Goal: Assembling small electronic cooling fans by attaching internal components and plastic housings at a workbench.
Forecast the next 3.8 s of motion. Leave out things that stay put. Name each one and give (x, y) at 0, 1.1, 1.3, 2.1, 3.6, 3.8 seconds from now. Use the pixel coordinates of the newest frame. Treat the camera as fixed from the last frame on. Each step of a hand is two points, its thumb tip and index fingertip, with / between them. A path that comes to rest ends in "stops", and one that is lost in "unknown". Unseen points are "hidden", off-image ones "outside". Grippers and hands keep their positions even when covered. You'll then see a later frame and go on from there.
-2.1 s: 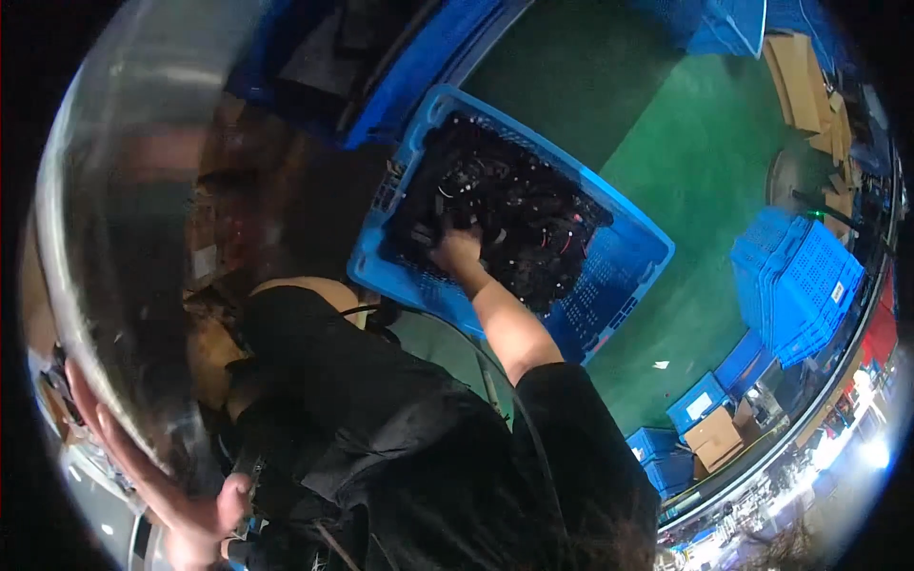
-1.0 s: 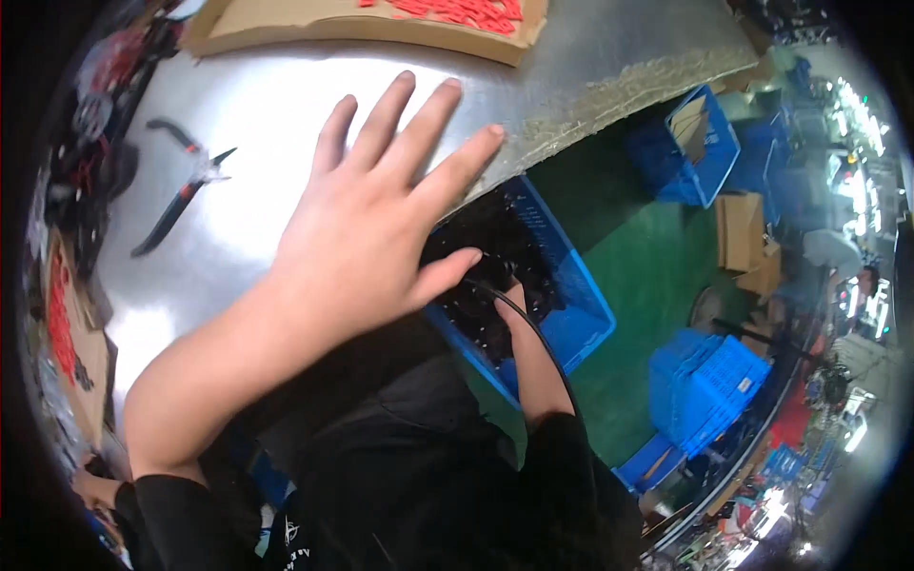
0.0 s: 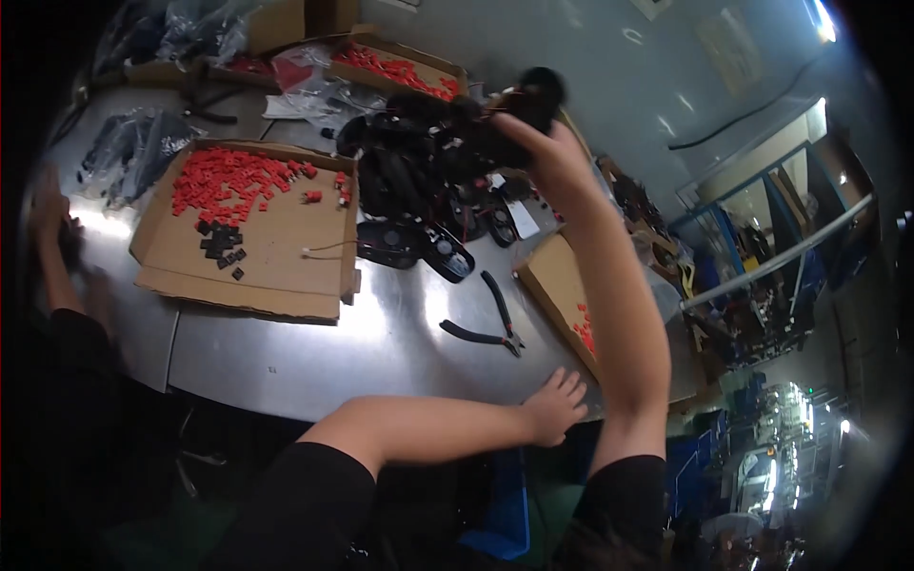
bunch of black fan housings: hidden hidden hidden hidden (539, 504) (604, 494)
left hand: (560, 436)/(581, 404) (541, 423)/(574, 403) (533, 420)/(570, 397) (530, 427)/(563, 393) (564, 420)/(583, 395) (550, 425)/(558, 402)
right hand: (503, 125)/(504, 118) (465, 443)/(472, 438) (456, 430)/(462, 425) (436, 425)/(440, 425) (578, 504)/(562, 497) (648, 498)/(627, 484)

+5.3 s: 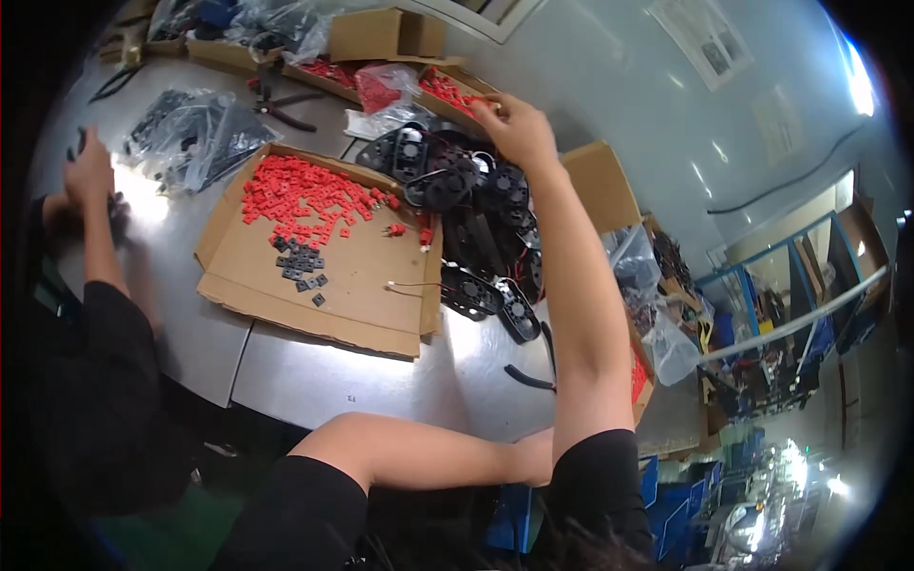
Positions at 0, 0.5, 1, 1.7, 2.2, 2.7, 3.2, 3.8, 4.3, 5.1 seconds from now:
clear plastic bag of red connectors: hidden (532, 198) (600, 159) (381, 442) (378, 432) (322, 261) (329, 203) (343, 197) (389, 203) (393, 201)
left hand: (581, 470)/(596, 450) (556, 470)/(581, 453) (566, 451)/(567, 435) (337, 395)/(405, 391) (332, 397)/(370, 369) (302, 233)/(324, 229) (329, 175)/(323, 147) (343, 169)/(334, 120) (395, 187)/(421, 123) (405, 174)/(445, 134)
right hand: (476, 110)/(494, 108) (546, 201)/(551, 198) (644, 143)/(626, 154) (435, 369)/(411, 349) (412, 441)/(418, 421) (477, 324)/(469, 321) (442, 332)/(440, 333) (432, 337)/(431, 338) (429, 338)/(428, 339) (423, 342)/(426, 342)

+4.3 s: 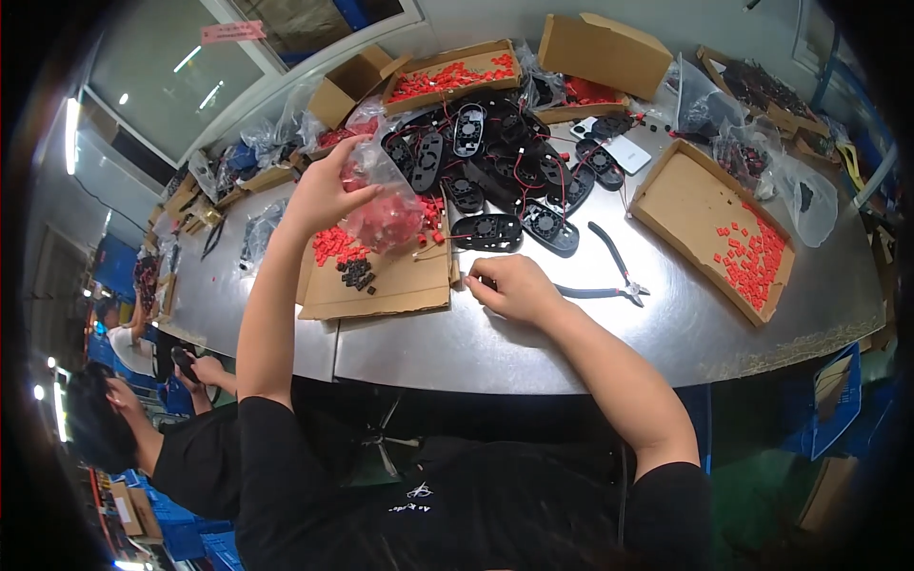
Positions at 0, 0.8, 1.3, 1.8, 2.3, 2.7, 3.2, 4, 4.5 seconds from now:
clear plastic bag of red connectors: (380, 200) (372, 199) (374, 187) (380, 204) (379, 220) (402, 187) (433, 184) (462, 171) (477, 273)
left hand: (373, 188)/(364, 137) (363, 180)/(380, 132) (368, 161)/(378, 125) (383, 182)/(390, 153) (335, 199)/(331, 175) (386, 220)/(385, 195) (364, 186)/(363, 181) (387, 195)/(380, 186) (441, 224)/(410, 197)
right hand: (468, 283)/(479, 284) (466, 288)/(480, 287) (470, 285)/(481, 285) (471, 278)/(477, 274) (365, 205)/(373, 197) (370, 164)/(367, 170) (445, 175)/(443, 173) (481, 169)/(475, 158) (488, 248)/(476, 229)

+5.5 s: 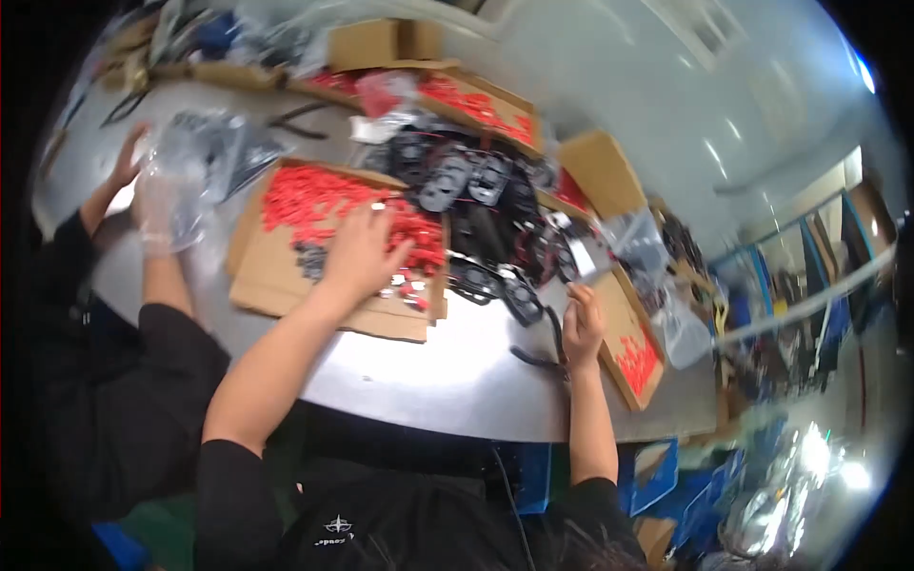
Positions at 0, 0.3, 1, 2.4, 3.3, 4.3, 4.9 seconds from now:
black oval fan housing with red wire: (520, 297) (520, 297) (520, 297) (560, 282) (526, 319) (539, 320) (540, 347)
left hand: (404, 247)/(386, 213) (389, 241)/(381, 203) (385, 225)/(383, 206) (497, 291)/(486, 274) (504, 322)/(509, 307) (518, 321)/(519, 304) (312, 497)/(314, 508)
right hand: (562, 304)/(561, 290) (556, 305)/(564, 287) (519, 339)/(543, 283) (545, 302)/(544, 273) (509, 335)/(525, 291) (532, 329)/(538, 296) (559, 338)/(522, 321)

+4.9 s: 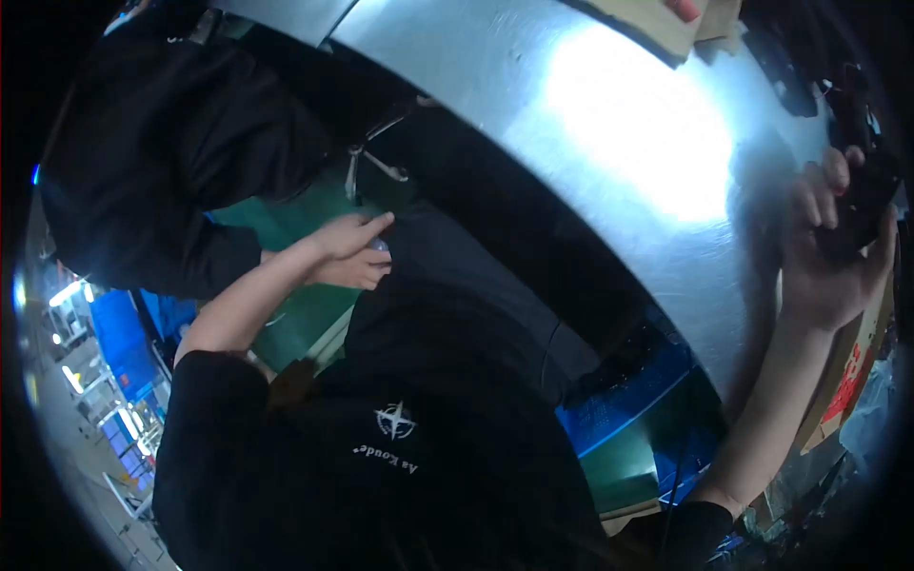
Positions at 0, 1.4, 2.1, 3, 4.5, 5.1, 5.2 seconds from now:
black oval fan housing with red wire: (861, 204) (855, 156) (821, 127) (874, 179) (861, 131) (847, 130) (845, 132)
red connector with metal terminals: hidden hidden hidden (812, 107) (799, 57) (800, 92) (808, 93)
left hand: (390, 227)/(388, 243) (263, 128)/(188, 102) unknown
right hand: (885, 222)/(843, 142) (856, 143)/(830, 107) (810, 98)/(782, 60) (886, 203)/(837, 95) unknown

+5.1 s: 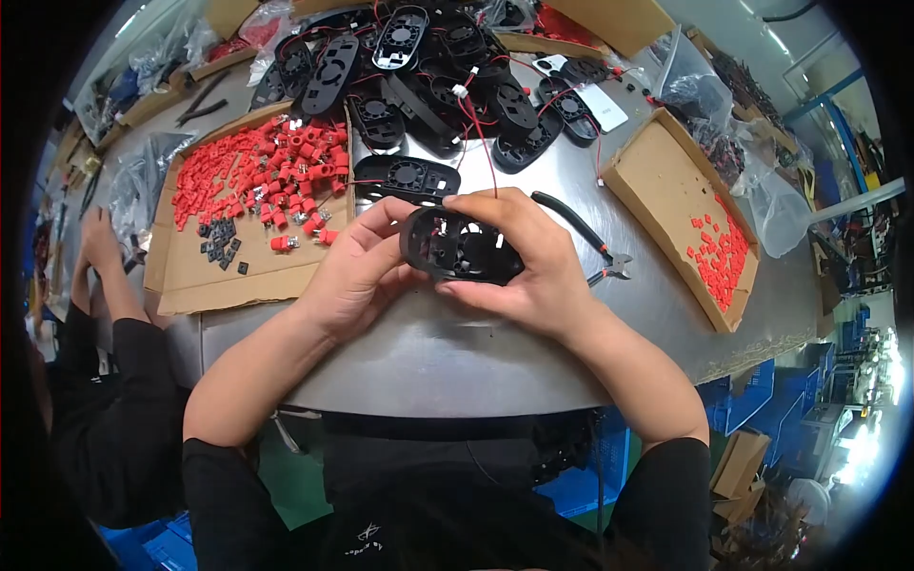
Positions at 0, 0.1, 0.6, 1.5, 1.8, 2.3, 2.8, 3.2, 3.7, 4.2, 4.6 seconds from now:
black oval fan housing with red wire: (463, 246) (462, 250) (458, 267) (465, 284) (464, 296) (469, 289) (511, 284) (502, 283) (492, 282) (482, 292) (480, 301)
red connector with metal terminals: (433, 246) (438, 238) (439, 249) (447, 269) (446, 282) (451, 283) hidden hidden hidden (457, 289) (453, 291)
small flat red clip: hidden hidden hidden hidden hidden hidden hidden hidden (236, 205) (524, 247) (517, 254)
left hand: (414, 233)/(425, 216) (417, 237)/(426, 218) (407, 240)/(428, 228) (432, 247)/(445, 249) (434, 263)/(449, 255) (471, 318)/(455, 253) (504, 313)/(486, 257) (510, 288)/(511, 228) (506, 306)/(507, 232) (478, 328)/(451, 273) (471, 334)/(448, 279)
right hand: (451, 292)/(455, 206) (450, 298)/(453, 212) (445, 306)/(451, 224) (462, 316)/(465, 252) (461, 328)/(464, 266) (479, 331)/(481, 261) (503, 197)/(497, 167) (244, 207)/(242, 194) (240, 197)/(232, 187) (527, 246)/(544, 245) (527, 259)/(525, 242)

